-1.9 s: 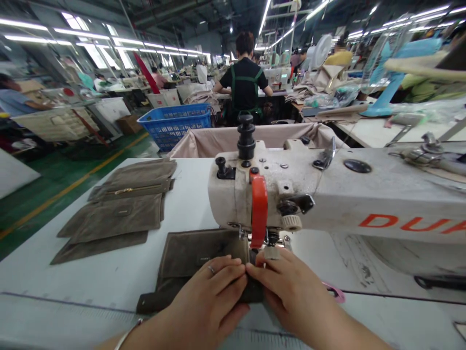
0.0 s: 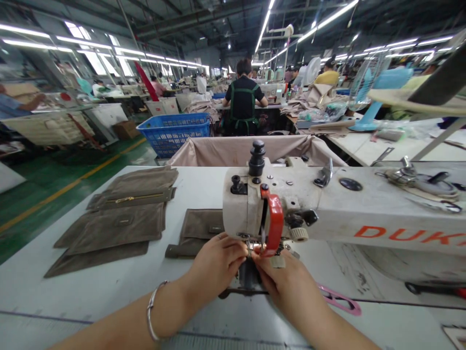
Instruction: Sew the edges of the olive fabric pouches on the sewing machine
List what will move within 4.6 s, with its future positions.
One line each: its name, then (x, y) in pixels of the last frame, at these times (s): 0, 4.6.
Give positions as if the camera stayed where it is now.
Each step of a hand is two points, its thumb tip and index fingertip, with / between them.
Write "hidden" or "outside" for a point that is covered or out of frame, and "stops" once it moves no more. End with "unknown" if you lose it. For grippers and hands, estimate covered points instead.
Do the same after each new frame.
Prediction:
olive fabric zipper pouch: (125, 206) (190, 310)
right hand: (263, 266)/(251, 262) outside/(216, 344)

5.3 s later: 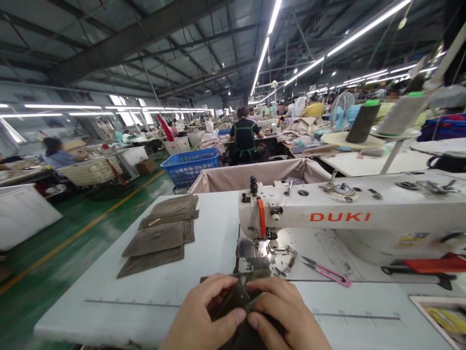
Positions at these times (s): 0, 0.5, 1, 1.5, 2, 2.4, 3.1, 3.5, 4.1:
olive fabric zipper pouch: (239, 313) (245, 323) (231, 330) (221, 258) (228, 261) stops
left hand: (237, 312)/(243, 292) (238, 310)/(239, 299) (236, 310)/(236, 305) unknown
right hand: (258, 317)/(254, 317) (270, 315)/(270, 321) (263, 337)/(256, 338) (251, 266)/(247, 269) (264, 273)/(254, 266) (265, 275)/(255, 268) (271, 272)/(257, 268) (276, 259)/(276, 258) (262, 279)/(264, 286)

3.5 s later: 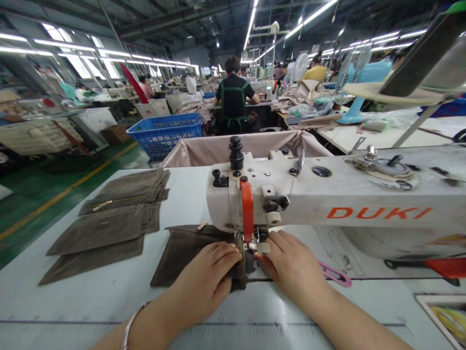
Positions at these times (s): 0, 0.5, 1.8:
olive fabric zipper pouch: (200, 257) (198, 257) (201, 246)
left hand: (225, 272)/(241, 258) (235, 282)/(248, 264) (237, 275)/(245, 276)
right hand: (263, 255)/(262, 254) (243, 288)/(244, 295) (260, 283)/(241, 281)

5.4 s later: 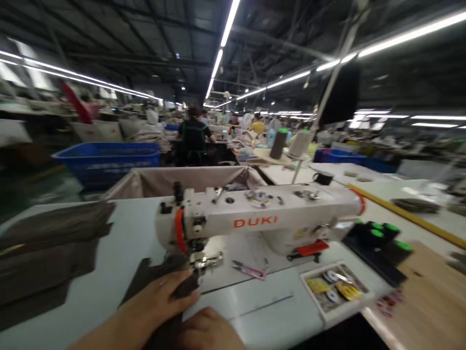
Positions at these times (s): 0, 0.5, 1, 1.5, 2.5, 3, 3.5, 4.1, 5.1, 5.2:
olive fabric zipper pouch: (160, 301) (143, 327) (150, 321) (149, 319) (147, 323) (147, 309) (156, 283) (160, 266) (163, 253) (162, 253)
left hand: (179, 309)/(197, 301) (168, 293)/(183, 291) (172, 310)/(186, 278) outside outside (161, 347)/(172, 348) unknown
right hand: outside (182, 328)/(170, 324) (186, 320)/(180, 324) outside outside unknown

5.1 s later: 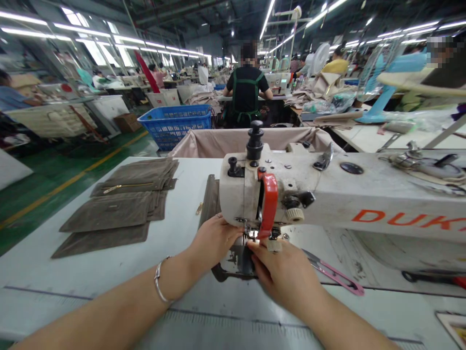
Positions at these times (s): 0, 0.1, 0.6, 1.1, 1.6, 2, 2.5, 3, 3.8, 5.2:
olive fabric zipper pouch: (222, 219) (222, 219) (203, 261) (208, 273) (204, 275) (206, 253) (208, 239) (208, 228) (206, 229) (209, 219)
left hand: (239, 229)/(243, 233) (235, 231)/(243, 234) (230, 248)/(239, 247) (243, 273)/(256, 261) (245, 308)/(250, 282) (239, 281)/(251, 261) (242, 260)/(250, 246) (240, 256)/(243, 244) (245, 252)/(249, 253) (241, 236)/(245, 241)
right hand: (259, 257)/(248, 246) (259, 258)/(249, 248) (260, 267)/(242, 251) (267, 289)/(252, 285) (269, 272)/(246, 259) (267, 267)/(246, 251) (269, 265)/(250, 249) (273, 244)/(277, 256) (259, 258)/(249, 258) (261, 244)/(251, 242)

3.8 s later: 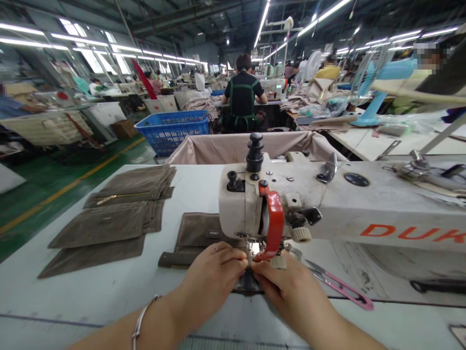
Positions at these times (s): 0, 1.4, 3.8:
olive fabric zipper pouch: (205, 242) (209, 230) hidden
left hand: (247, 267)/(251, 267) (242, 248)/(247, 253) unknown
right hand: (262, 272)/(251, 273) (264, 256)/(253, 254) (262, 281)/(252, 271)

